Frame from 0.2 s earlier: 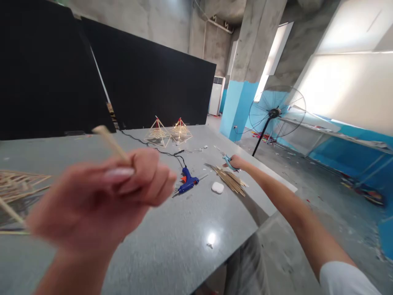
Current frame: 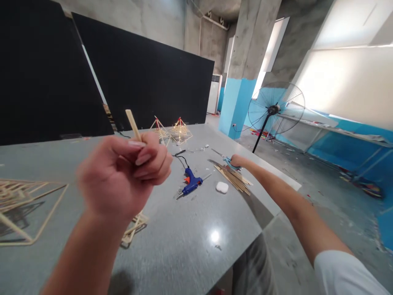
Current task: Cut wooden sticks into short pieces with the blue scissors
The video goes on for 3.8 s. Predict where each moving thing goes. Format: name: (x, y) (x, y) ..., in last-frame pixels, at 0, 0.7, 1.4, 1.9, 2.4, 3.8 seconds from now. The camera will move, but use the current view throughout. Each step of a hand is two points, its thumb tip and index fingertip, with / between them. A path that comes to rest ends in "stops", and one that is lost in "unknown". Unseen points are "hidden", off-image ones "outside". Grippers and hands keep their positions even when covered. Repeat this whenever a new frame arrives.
blue-handled scissors: (227, 161) (227, 159) (207, 157) (193, 184) (195, 192) (188, 192)
short wooden stick: (136, 134) (158, 146) (168, 209) (173, 231) (173, 224) (173, 227)
wooden stick: hidden hidden (181, 197) (176, 214) (175, 213) (174, 216)
left hand: (150, 147)/(132, 168) (171, 156)/(167, 175) (176, 201)/(183, 198) (184, 220)/(187, 217) (184, 223)/(185, 227) (179, 226)/(179, 225)
right hand: (225, 165)/(228, 164) (223, 163)/(225, 162) (189, 171)/(192, 171) (172, 196)/(176, 196) (171, 207)/(174, 202) (169, 217)/(176, 211)

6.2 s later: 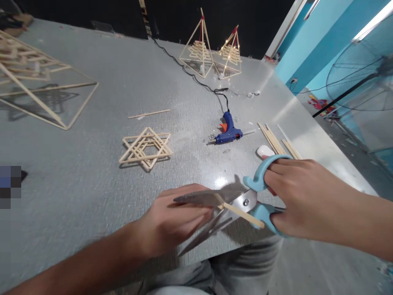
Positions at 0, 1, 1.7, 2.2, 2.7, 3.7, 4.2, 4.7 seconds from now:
blue-handled scissors: (246, 202) (246, 199) (246, 202) (244, 200) (240, 193) (237, 210) (242, 209) (242, 210)
wooden stick: (226, 206) (227, 203) (228, 204) (226, 203) (225, 200) (227, 216) (230, 219) (226, 222)
left hand: (217, 214)/(214, 227) (214, 211)/(216, 222) (214, 212)/(214, 224) (214, 215)/(215, 223) (211, 213)/(225, 213) (193, 233)/(211, 213) (197, 243)/(219, 216) (191, 251)/(217, 227)
right hand: (275, 203)/(273, 199) (272, 202)/(270, 197) (272, 205)/(270, 200) (265, 202)/(261, 196) (259, 205)/(259, 197) (206, 237)/(221, 212) (210, 221)/(226, 210) (219, 221)/(229, 209)

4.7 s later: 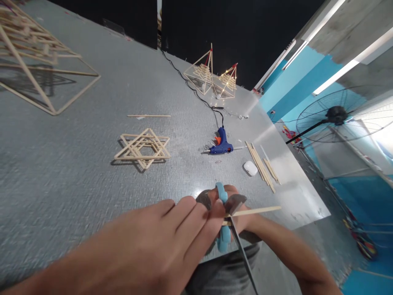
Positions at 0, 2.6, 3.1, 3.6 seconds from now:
short wooden stick: hidden (198, 225) (223, 237) (223, 232)
wooden stick: (227, 216) (228, 222) (233, 227) (230, 222)
left hand: (203, 234)/(216, 223) (218, 221)/(222, 252) (213, 232)/(211, 251) (215, 227)/(220, 245)

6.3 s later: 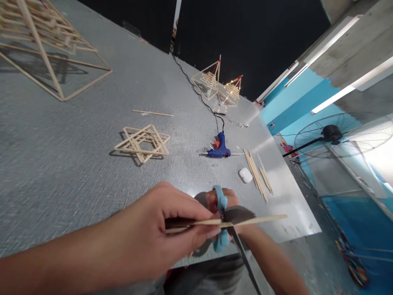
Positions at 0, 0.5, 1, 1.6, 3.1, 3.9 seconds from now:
blue-handled scissors: (227, 221) (230, 226) (246, 191) (264, 176) (256, 163) (276, 164)
short wooden stick: (193, 224) (214, 249) (198, 218) (192, 194) (199, 199) (200, 190)
wooden stick: (222, 225) (227, 232) (223, 216) (212, 189) (206, 197) (205, 189)
left hand: (222, 225)/(202, 254) (196, 241)/(219, 225) (208, 221)/(215, 231) (212, 192)/(200, 207) (219, 203)/(216, 212) (211, 194)/(207, 199)
right hand: (207, 232)/(220, 217) (207, 234)/(223, 219) (219, 207)/(220, 200) (240, 180)/(230, 190) (241, 165)/(239, 177) (263, 158)/(267, 169)

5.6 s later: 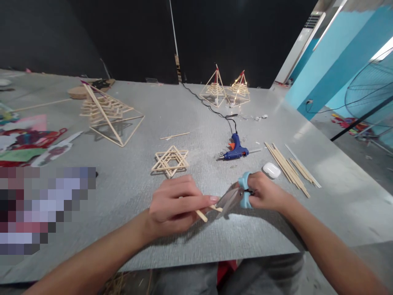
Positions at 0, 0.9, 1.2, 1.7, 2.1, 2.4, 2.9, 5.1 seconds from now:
blue-handled scissors: (238, 191) (240, 189) (242, 188) (253, 169) (248, 169) (249, 166) (250, 161) (275, 157)
short wooden stick: (200, 214) (203, 219) (202, 219) (205, 191) (207, 195) (202, 187) hidden hidden
wooden stick: (214, 207) (213, 212) (214, 213) (210, 187) (212, 192) (207, 183) (187, 132) (173, 140)
left hand: (207, 202)/(216, 205) (206, 213)/(219, 207) (209, 210)/(218, 207) (216, 177)/(223, 189) (223, 183)/(223, 185) (213, 173)/(214, 172) (191, 137)/(187, 141) unknown

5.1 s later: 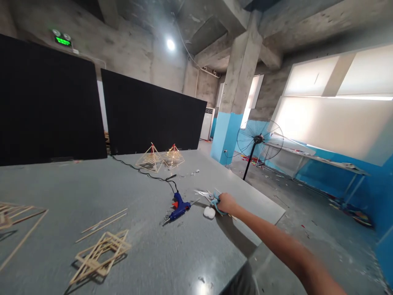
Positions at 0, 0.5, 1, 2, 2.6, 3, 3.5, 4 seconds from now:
blue-handled scissors: (212, 199) (210, 197) (212, 188) (168, 222) (181, 219) (184, 227) (180, 244) hidden
short wooden stick: hidden hidden (164, 236) (157, 252) (161, 245) (166, 246) (166, 248) (163, 250)
wooden stick: hidden hidden (208, 199) (173, 250) (172, 228) (170, 239) (171, 237) (165, 238)
right hand: (216, 206)/(218, 201) (213, 205)/(216, 200) (200, 191)/(205, 196) (160, 246)/(173, 244) (159, 238)/(163, 241) (165, 244)/(162, 245) (165, 253)/(160, 260) unknown

